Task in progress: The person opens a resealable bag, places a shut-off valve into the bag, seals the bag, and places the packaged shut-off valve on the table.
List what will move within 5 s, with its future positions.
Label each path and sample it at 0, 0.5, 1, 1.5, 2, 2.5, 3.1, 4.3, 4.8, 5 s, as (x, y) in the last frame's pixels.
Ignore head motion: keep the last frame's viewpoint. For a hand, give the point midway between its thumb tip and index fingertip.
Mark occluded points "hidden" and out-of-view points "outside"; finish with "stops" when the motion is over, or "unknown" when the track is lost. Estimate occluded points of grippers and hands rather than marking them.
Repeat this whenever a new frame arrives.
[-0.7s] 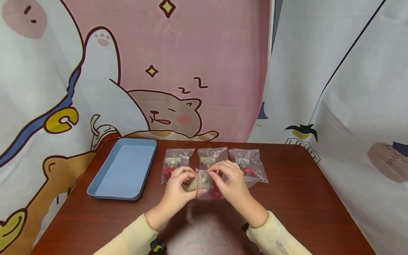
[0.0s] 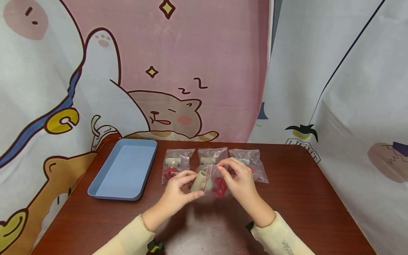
beige shut-off valve with red handwheel: (208, 183) (207, 185) (211, 189) (219, 191) (216, 194) stops
left hand: (208, 185) (210, 183) (207, 180) (202, 182) (201, 184) (201, 184) (202, 182) (214, 178) stops
right hand: (221, 168) (224, 168) (227, 170) (228, 170) (223, 172) (220, 173) (220, 174) stops

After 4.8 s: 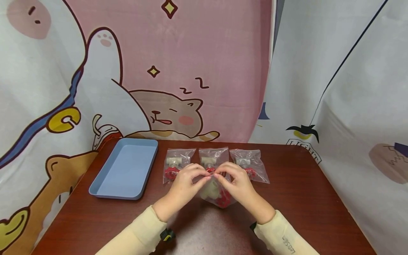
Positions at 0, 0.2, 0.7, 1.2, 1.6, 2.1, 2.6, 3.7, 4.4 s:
beige shut-off valve with red handwheel: (216, 194) (216, 194) (216, 194) (216, 194) (216, 194) (217, 196) (219, 198) (223, 199) (226, 197)
clear resealable bag: (216, 190) (216, 190) (216, 190) (216, 189) (216, 190) (217, 192) (220, 193) (224, 192) (228, 190)
left hand: (215, 178) (215, 178) (214, 178) (214, 179) (214, 179) (214, 180) (213, 182) (211, 186) (206, 187)
right hand: (219, 176) (219, 176) (219, 176) (217, 177) (216, 176) (221, 176) (227, 175) (237, 174) (243, 171)

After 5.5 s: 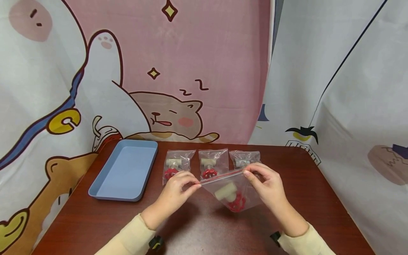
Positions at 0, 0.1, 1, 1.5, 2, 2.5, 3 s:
beige shut-off valve with red handwheel: (231, 197) (234, 196) (282, 180) (281, 178) (280, 175) stops
clear resealable bag: (233, 191) (237, 190) (287, 174) (287, 172) (285, 168) stops
left hand: (204, 186) (199, 182) (104, 175) (97, 181) stops
right hand: (250, 172) (253, 171) (303, 153) (302, 151) (298, 144) (293, 144) (298, 162)

